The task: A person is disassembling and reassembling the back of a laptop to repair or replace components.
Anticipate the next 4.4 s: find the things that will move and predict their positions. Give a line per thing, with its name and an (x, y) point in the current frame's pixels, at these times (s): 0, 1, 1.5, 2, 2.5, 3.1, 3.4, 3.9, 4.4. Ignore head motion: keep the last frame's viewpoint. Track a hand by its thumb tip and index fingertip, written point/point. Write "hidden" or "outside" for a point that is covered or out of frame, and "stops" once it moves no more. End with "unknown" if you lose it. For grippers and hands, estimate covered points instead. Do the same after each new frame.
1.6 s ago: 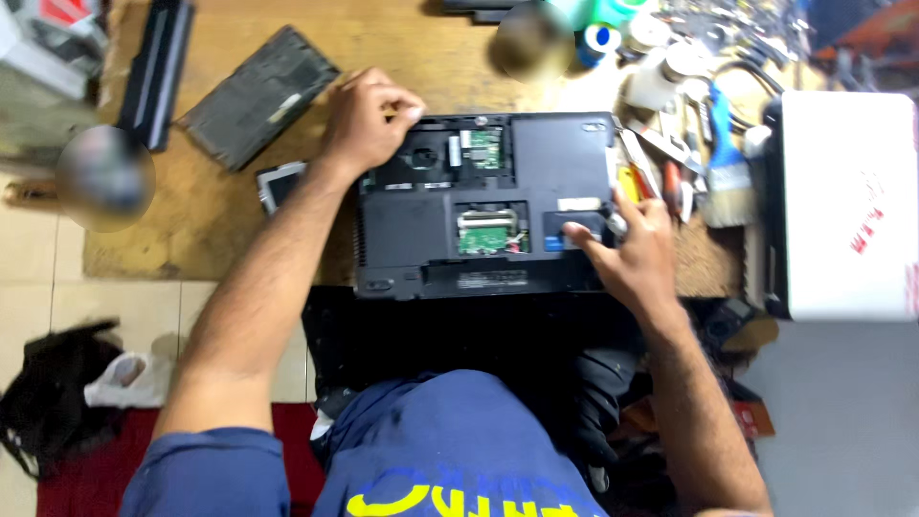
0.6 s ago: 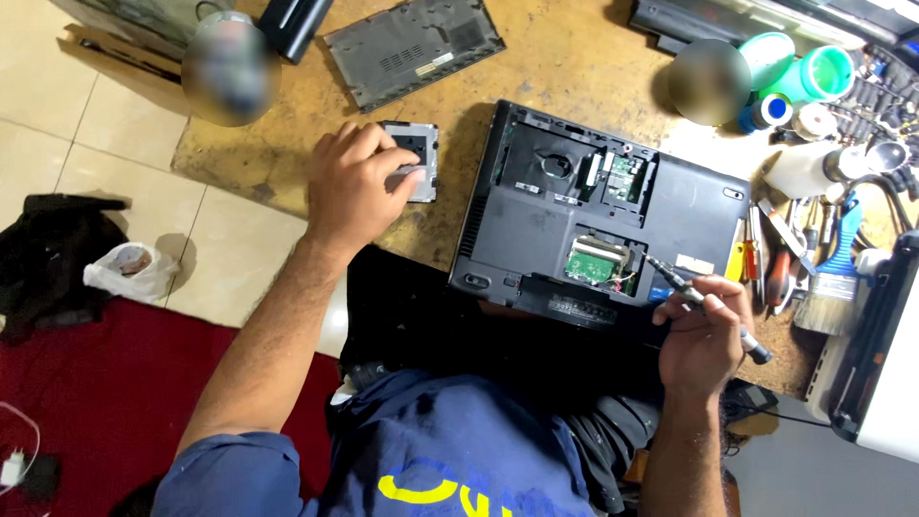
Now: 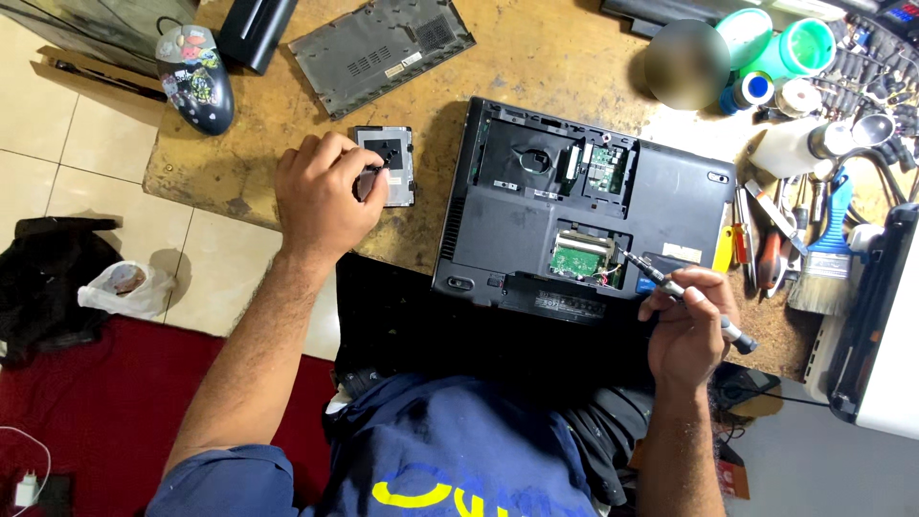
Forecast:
silver and black precision screwdriver: (692, 302) (701, 312) (748, 328) (856, 325) outside (868, 166) (831, 154) (795, 155) (780, 167)
left hand: (378, 170)/(375, 166) (592, 267)/(579, 282) (658, 282)/(652, 280) (710, 264)/(697, 260) (771, 227)/(759, 224) (721, 176)/(734, 176) (704, 171)/(726, 175) (707, 171)/(730, 168) (694, 172)/(736, 166)
right hand: (694, 292)/(684, 275) (691, 315)/(757, 313) (731, 323)/(796, 331) (845, 328)/outside (917, 286)/outside (834, 172)/(867, 154) (812, 171)/(820, 149) (792, 139)/(799, 145) (778, 149)/(799, 143)

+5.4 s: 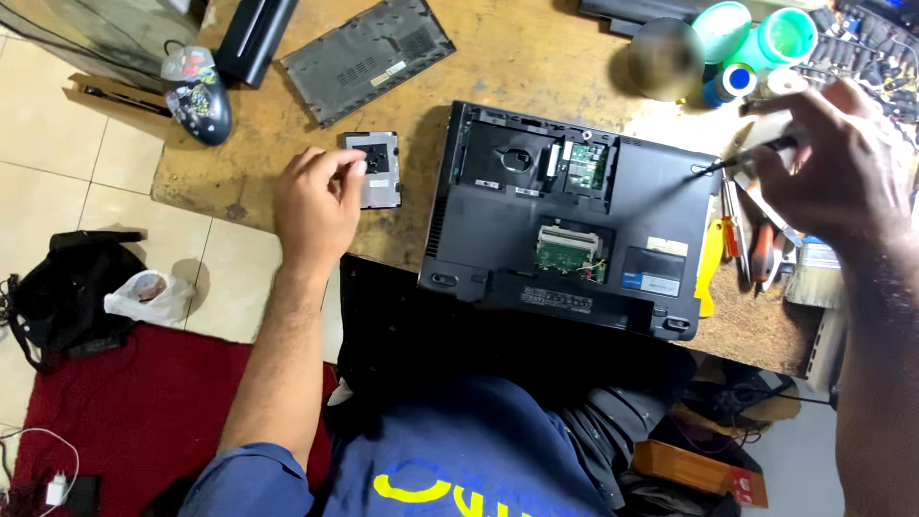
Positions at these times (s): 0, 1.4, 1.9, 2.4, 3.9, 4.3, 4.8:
silver and black precision screwdriver: (758, 151) (745, 159) (763, 151) (765, 148) (708, 154) (705, 155) (669, 149)
left hand: (356, 162)/(360, 156) (534, 224)/(515, 234) (533, 222)/(531, 223) (525, 214)/(533, 215) (614, 166)/(616, 157) (614, 166)/(615, 156) (607, 164)/(614, 167)
right hand: (766, 150)/(753, 102) (749, 131)/(758, 130) (751, 161)/(770, 99) (758, 154)/(768, 107) (717, 155)/(715, 154) (717, 156)/(715, 156) (658, 149)/(675, 143)

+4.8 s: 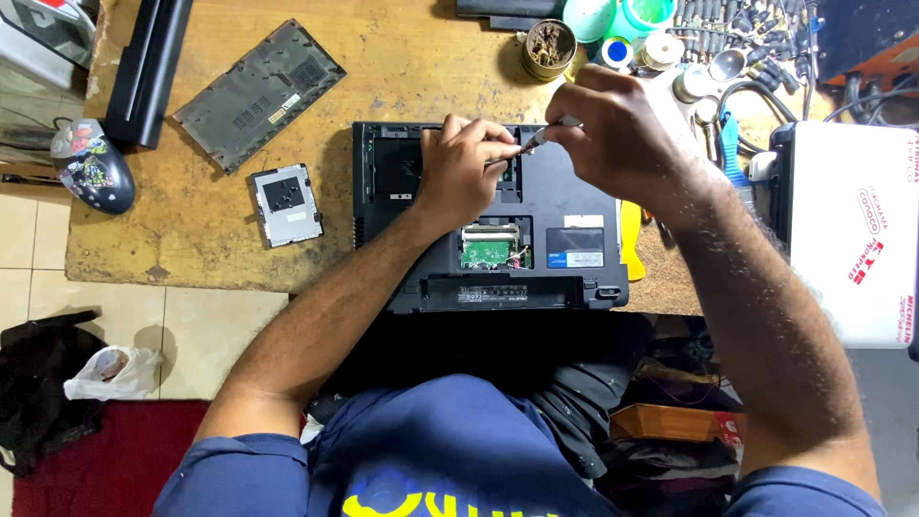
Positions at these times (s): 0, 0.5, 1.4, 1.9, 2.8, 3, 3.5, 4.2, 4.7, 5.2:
silver and black precision screwdriver: (553, 131) (531, 140) (538, 136) (544, 131) (539, 126) (537, 129) (531, 136) (534, 136) (530, 136) (534, 128)
left hand: (511, 154)/(520, 156) (504, 158)/(520, 155) (366, 177)/(375, 171) (278, 206)/(268, 198) (260, 179)/(275, 191) (272, 161)/(280, 172) (343, 159)/(347, 154) (370, 192)/(376, 199) (388, 204)/(387, 214) (385, 197)/(387, 202)
right hand: (543, 132)/(556, 124) (526, 129)/(541, 125) (522, 129)/(539, 123) (539, 131)/(530, 102) (538, 132)/(513, 78) (536, 139)/(505, 80) (519, 122)/(524, 108) (514, 124)/(537, 108) (522, 132)/(512, 104) (526, 138)/(512, 88)

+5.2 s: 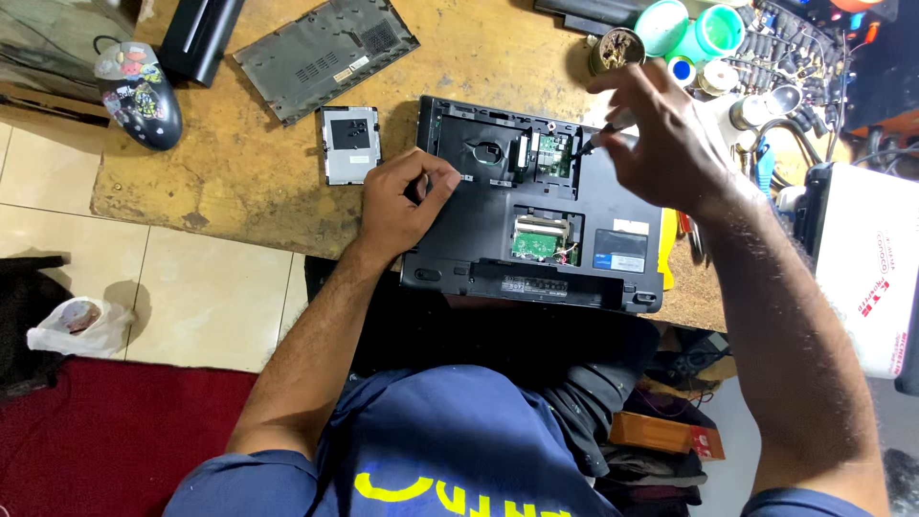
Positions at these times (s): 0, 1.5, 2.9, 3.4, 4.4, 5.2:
silver and black precision screwdriver: (612, 128) (478, 94) (475, 99) (452, 107) hidden hidden
left hand: (455, 174)/(453, 180) (426, 141)/(418, 137) (437, 161)/(433, 123) (423, 168)/(434, 126) (314, 148)/(322, 154) (314, 124)/(320, 132)
right hand: (599, 137)/(600, 85) (462, 104)/(485, 70) (456, 112)/(473, 82) (453, 118)/(443, 93) (440, 122)/(426, 86) (434, 122)/(426, 83)

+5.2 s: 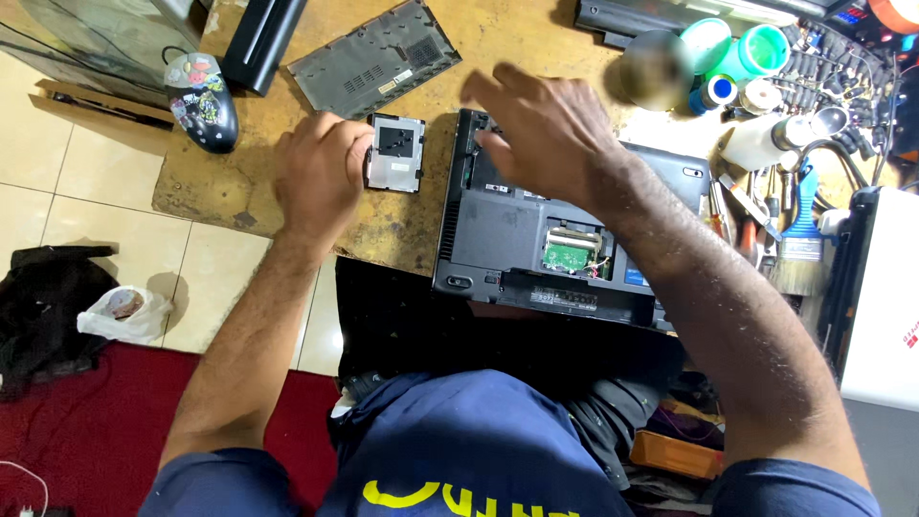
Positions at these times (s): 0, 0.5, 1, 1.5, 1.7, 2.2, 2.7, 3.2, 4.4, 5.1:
silver and black precision screwdriver: hidden hidden hidden hidden hidden hidden hidden (509, 125) (500, 141) (484, 147)
left hand: (364, 132)/(367, 139) (372, 156)/(365, 163) (386, 162)/(387, 158) (445, 192)/(438, 202) (455, 197)/(449, 195) (446, 188)/(452, 185) (448, 190)/(453, 185) (453, 184)/(450, 177) (443, 188)/(468, 164) (485, 185)/(472, 152)
right hand: (478, 133)/(473, 96) (496, 132)/(462, 94) (464, 127)/(479, 105) (469, 118)/(463, 94) (463, 128)/(467, 93) (489, 140)/(456, 89) (485, 136)/(449, 86) (489, 143)/(517, 92) (476, 159)/(488, 126) (452, 172)/(481, 124)

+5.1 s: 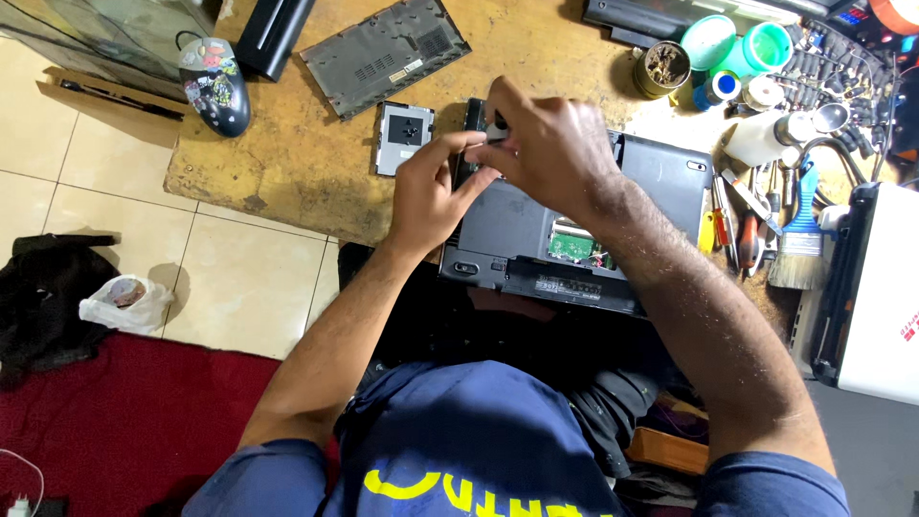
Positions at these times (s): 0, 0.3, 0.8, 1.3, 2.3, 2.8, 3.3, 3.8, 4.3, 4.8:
silver and black precision screwdriver: (495, 132) hidden hidden hidden (553, 35) (524, 53) (507, 58) (518, 47) hidden hidden
left hand: (495, 171)/(483, 138) (495, 171)/(491, 139) (407, 122)/(412, 113) (409, 102)/(402, 116) (480, 88)/(481, 82) (490, 108)/(483, 95) (464, 96)/(486, 106) (519, 80)/(513, 74) (513, 84)/(507, 76) (502, 85)/(508, 72)
right hand: (463, 157)/(494, 109) (483, 135)/(495, 131) (477, 148)/(459, 108) (484, 150)/(467, 99) (544, 44)/(574, 12) (520, 67)/(525, 41) (512, 66)/(502, 49) (505, 62)/(499, 5) (530, 68)/(488, 27) (489, 49)/(504, 33)

